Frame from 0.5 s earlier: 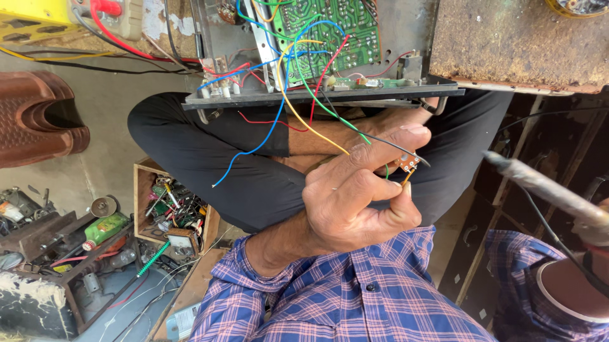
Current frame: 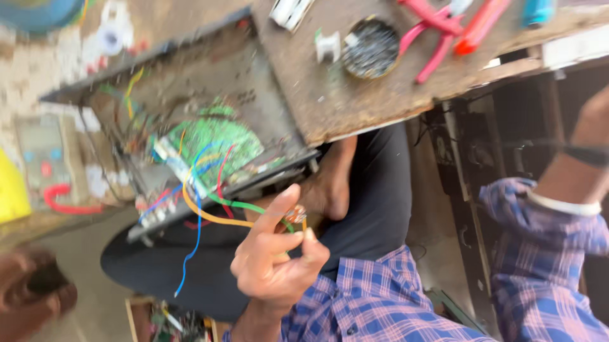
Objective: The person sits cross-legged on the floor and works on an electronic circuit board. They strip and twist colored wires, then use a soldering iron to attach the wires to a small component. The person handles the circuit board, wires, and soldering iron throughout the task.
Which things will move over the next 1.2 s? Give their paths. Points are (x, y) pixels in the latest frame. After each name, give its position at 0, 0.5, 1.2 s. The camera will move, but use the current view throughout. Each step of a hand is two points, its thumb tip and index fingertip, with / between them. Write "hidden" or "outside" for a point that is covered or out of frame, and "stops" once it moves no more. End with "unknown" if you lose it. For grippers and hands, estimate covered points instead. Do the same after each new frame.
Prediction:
small potentiometer with colored wires: (296, 215) (298, 216) (230, 120)
left hand: (311, 224)/(293, 231) (315, 233)/(294, 241) (255, 140)/(242, 126)
right hand: (587, 62)/(602, 48) outside outside

